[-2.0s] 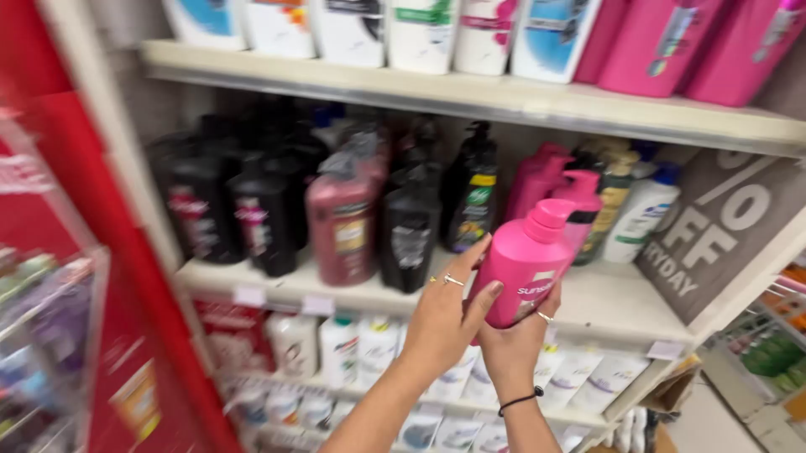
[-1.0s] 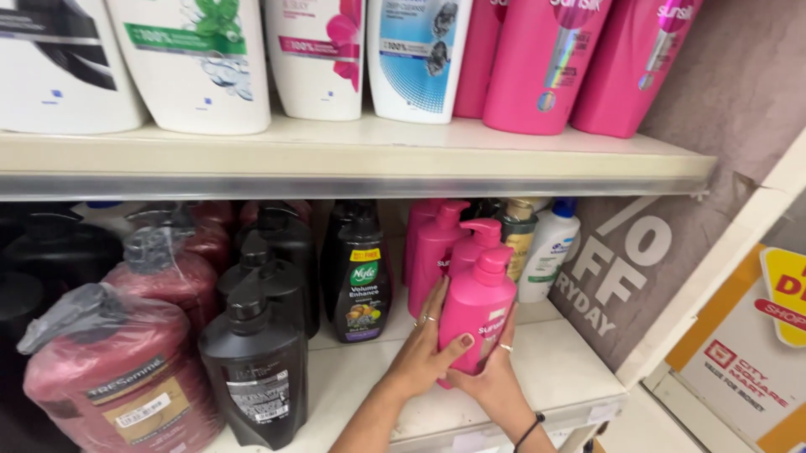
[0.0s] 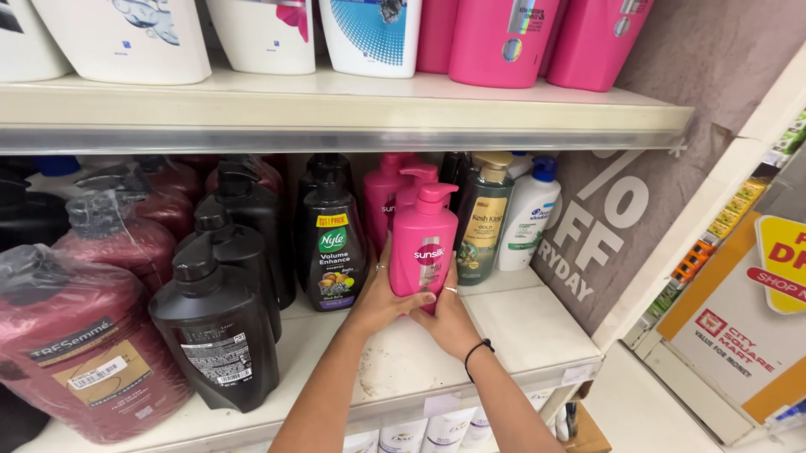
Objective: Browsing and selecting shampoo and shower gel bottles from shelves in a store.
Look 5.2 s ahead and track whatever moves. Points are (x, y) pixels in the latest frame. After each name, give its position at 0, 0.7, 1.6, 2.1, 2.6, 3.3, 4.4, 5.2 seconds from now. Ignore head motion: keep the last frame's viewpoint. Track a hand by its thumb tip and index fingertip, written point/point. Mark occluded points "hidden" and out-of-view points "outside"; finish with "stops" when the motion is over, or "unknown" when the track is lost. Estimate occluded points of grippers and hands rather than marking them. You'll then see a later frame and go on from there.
small pink Sunsilk pump bottle: (422, 252) (447, 241) stops
large pink Sunsilk pump bottle: (501, 38) (501, 38) outside outside outside outside (538, 55) (453, 287)
left hand: (436, 301)/(395, 226) (415, 262)/(395, 227) outside outside outside outside (596, 5)/(486, 13) (450, 320)/(399, 264)
right hand: (406, 311)/(457, 250) (424, 288)/(468, 249) (558, 57)/outside (535, 37)/outside outside outside (611, 43)/(600, 22) (461, 359)/(502, 260)

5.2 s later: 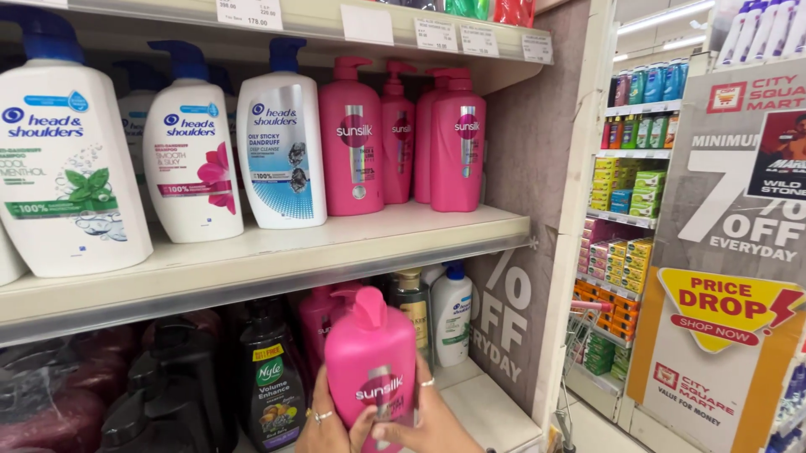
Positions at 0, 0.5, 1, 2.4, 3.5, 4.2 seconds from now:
large pink Sunsilk pump bottle: (371, 375) (367, 382) (371, 381) (344, 380) stops
pink Sunsilk pump bottle: (457, 148) (457, 148) (457, 148) (457, 148) (457, 148) (441, 144)
left hand: (371, 406)/(320, 365) (370, 411)/(328, 374) (373, 405)/(337, 371) (358, 374)/(328, 346) (430, 159)/(393, 138) (435, 146)/(409, 159)
right hand: (372, 435)/(400, 340) (371, 429)/(396, 354) (373, 430)/(394, 358) (394, 379)/(414, 345) (439, 170)/(474, 151) (446, 155)/(447, 152)

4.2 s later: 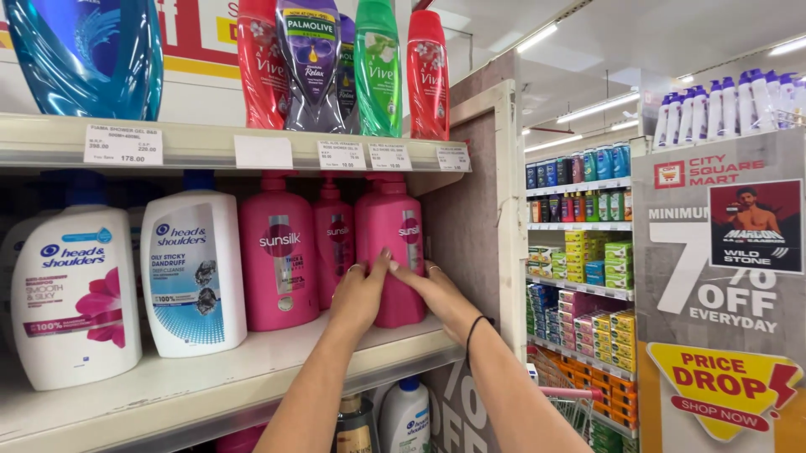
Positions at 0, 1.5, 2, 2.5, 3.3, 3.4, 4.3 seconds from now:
pink Sunsilk pump bottle: (390, 254) (361, 379) outside outside outside outside (387, 311)
left hand: (386, 254)/(364, 264) (340, 352)/(331, 338) outside outside outside outside (311, 300)/(330, 271)
right hand: (394, 269)/(401, 258) (353, 388)/(368, 353) outside outside outside outside (353, 346)/(418, 285)

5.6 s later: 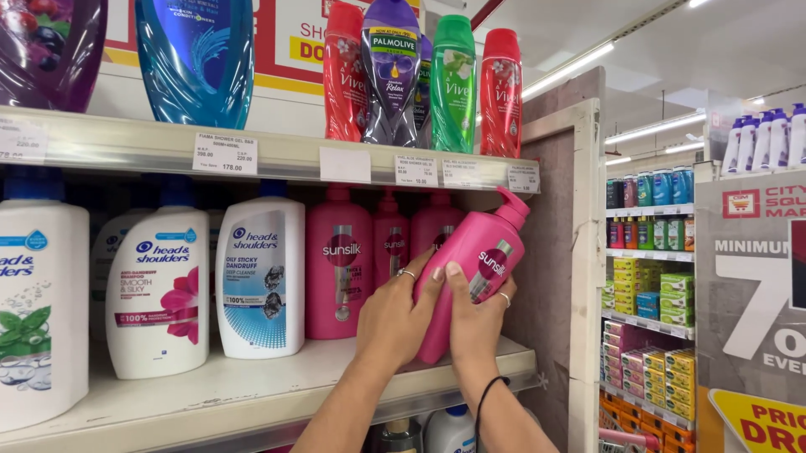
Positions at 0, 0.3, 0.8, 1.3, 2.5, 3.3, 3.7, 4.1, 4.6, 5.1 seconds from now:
pink Sunsilk pump bottle: (469, 277) (457, 275) (404, 261) (415, 262) (461, 258) (468, 268) stops
large pink Sunsilk pump bottle: (339, 267) (339, 267) (339, 267) (339, 267) (339, 267) (339, 267) (336, 264) (343, 258) (394, 273) (412, 268)
left hand: (438, 269)/(430, 246) (444, 292)/(422, 250) (405, 329)/(407, 256) (401, 301)/(380, 275) (431, 288)/(424, 281) (405, 296)/(375, 270) (383, 294)/(296, 269) (371, 268)/(300, 286) (386, 272)/(349, 291) (426, 300)/(358, 280)
right hand: (452, 265)/(494, 257) (449, 261)/(471, 256) (410, 312)/(442, 248) (400, 320)/(453, 263) (443, 312)/(509, 259) (444, 309)/(507, 250) (417, 317)/(431, 277) (343, 330)/(384, 274) (390, 318)/(420, 272) (411, 323)/(457, 251)

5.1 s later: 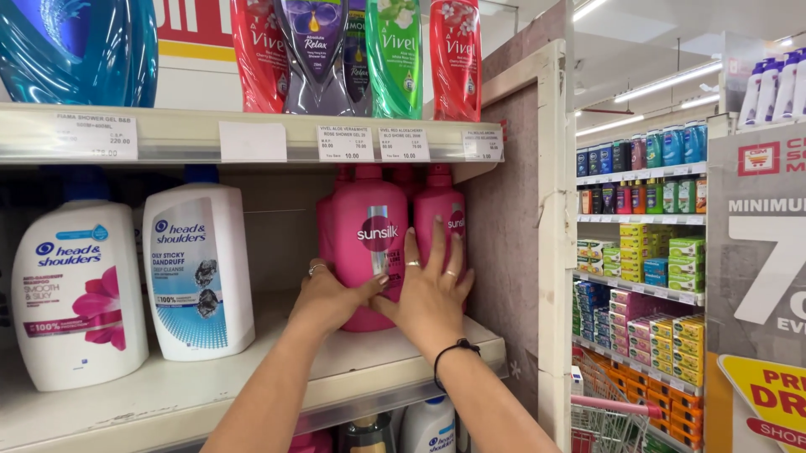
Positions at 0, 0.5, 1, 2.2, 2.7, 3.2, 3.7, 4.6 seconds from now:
large pink Sunsilk pump bottle: (370, 252) (374, 251) (376, 254) (339, 259) stops
white and blue Head & Shoulders pump bottle: (199, 269) (199, 269) (199, 269) (180, 273) (240, 277) (253, 278) (265, 272) (232, 282)
left hand: (386, 284)/(321, 266) (389, 286)/(324, 249) (386, 280)/(337, 258) (161, 279)/(135, 279) (179, 291)/(161, 299) (214, 255)/(161, 270) (221, 261)/(185, 273) (211, 268)/(206, 277)
right hand: (367, 309)/(415, 232) (396, 303)/(445, 229) (428, 299)/(416, 235) (159, 327)/(230, 277) (236, 322)/(281, 270) (257, 319)/(293, 271) (272, 314)/(313, 267) (229, 339)/(273, 282)

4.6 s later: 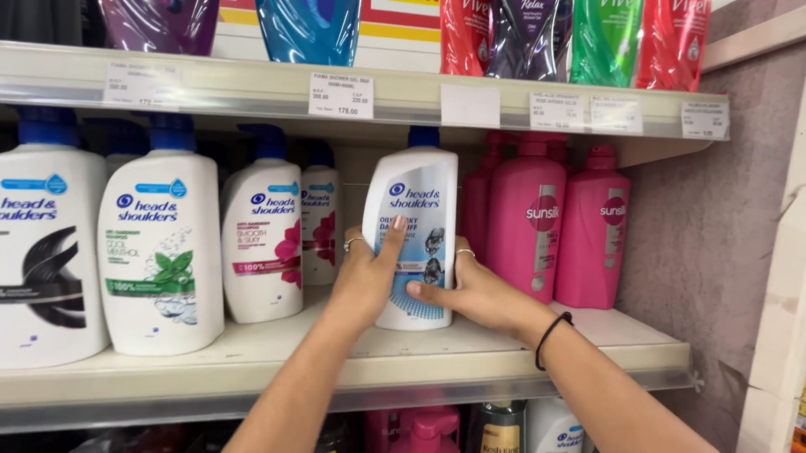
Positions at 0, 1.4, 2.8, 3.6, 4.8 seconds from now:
white and blue Head & Shoulders pump bottle: (411, 237) (433, 225) (426, 220) stops
left hand: (397, 220)/(374, 231) (413, 280)/(386, 210) (384, 282)/(359, 234) (388, 283)/(367, 249) (258, 244)/(244, 218)
right hand: (412, 289)/(434, 244) (449, 309)/(454, 252) (403, 286)/(400, 248) (402, 291)/(404, 258) (285, 232)/(296, 225)

